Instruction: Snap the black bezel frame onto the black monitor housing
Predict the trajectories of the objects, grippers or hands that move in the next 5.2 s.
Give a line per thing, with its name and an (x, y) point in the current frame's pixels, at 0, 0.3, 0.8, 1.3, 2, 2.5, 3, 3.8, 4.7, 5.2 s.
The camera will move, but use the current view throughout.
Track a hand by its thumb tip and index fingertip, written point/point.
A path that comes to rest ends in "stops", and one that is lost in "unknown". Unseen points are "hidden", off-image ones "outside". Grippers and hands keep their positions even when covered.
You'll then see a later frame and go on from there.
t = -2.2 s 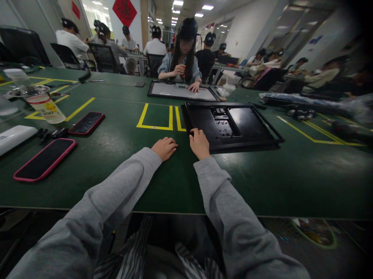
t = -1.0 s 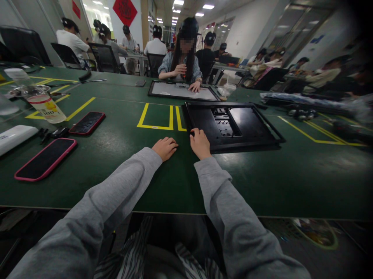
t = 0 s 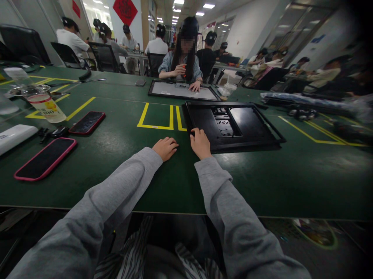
black bezel frame: (232, 124) (232, 124) (232, 124) (232, 124) (232, 124) (232, 124) (232, 124) (232, 124) (232, 124) (219, 126)
black monitor housing: (232, 126) (232, 126) (232, 126) (232, 126) (232, 126) (232, 126) (232, 126) (232, 126) (232, 127) (219, 129)
left hand: (177, 149)/(179, 146) (176, 149)/(179, 146) (176, 150)/(179, 146) (177, 150)/(179, 146) (177, 150)/(179, 146) (176, 150)/(178, 146) (176, 150)/(178, 146) (176, 150)/(178, 146) (175, 147)/(177, 145) (158, 128)/(159, 123)
right hand: (192, 136)/(192, 132) (192, 136)/(192, 132) (193, 136)/(192, 132) (192, 136)/(192, 132) (193, 136)/(192, 132) (192, 136)/(192, 132) (192, 136)/(192, 132) (192, 136)/(192, 132) (196, 136)/(192, 131) (174, 142)/(171, 133)

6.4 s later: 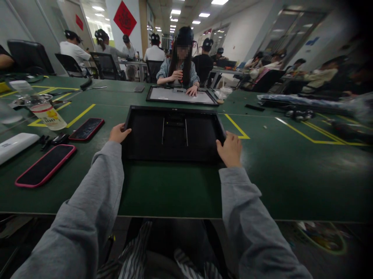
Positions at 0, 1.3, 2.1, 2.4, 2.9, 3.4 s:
black bezel frame: (174, 133) (181, 114) (174, 134) (174, 134) (184, 86) (175, 127)
left hand: (131, 130)/(127, 125) (122, 120)/(113, 106) (129, 132)/(123, 124) (127, 133)/(124, 130) (104, 117)/(91, 100) (125, 128)/(123, 123)
right hand: (218, 141)/(225, 133) (237, 137)/(246, 122) (224, 146)/(226, 134) (223, 147)/(226, 136) (260, 137)/(292, 120) (227, 143)/(230, 131)

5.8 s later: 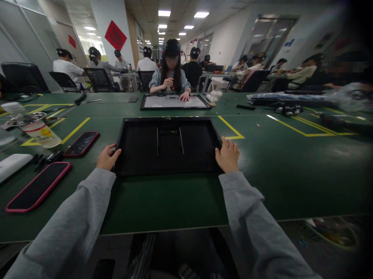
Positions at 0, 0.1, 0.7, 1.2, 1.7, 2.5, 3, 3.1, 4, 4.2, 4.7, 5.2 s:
black bezel frame: (169, 143) (169, 144) (170, 112) (166, 132) (169, 143) stops
right hand: (217, 149)/(222, 138) (219, 149)/(222, 140) (241, 139)/(258, 123) (227, 142)/(229, 129) (220, 148)/(220, 139) stops

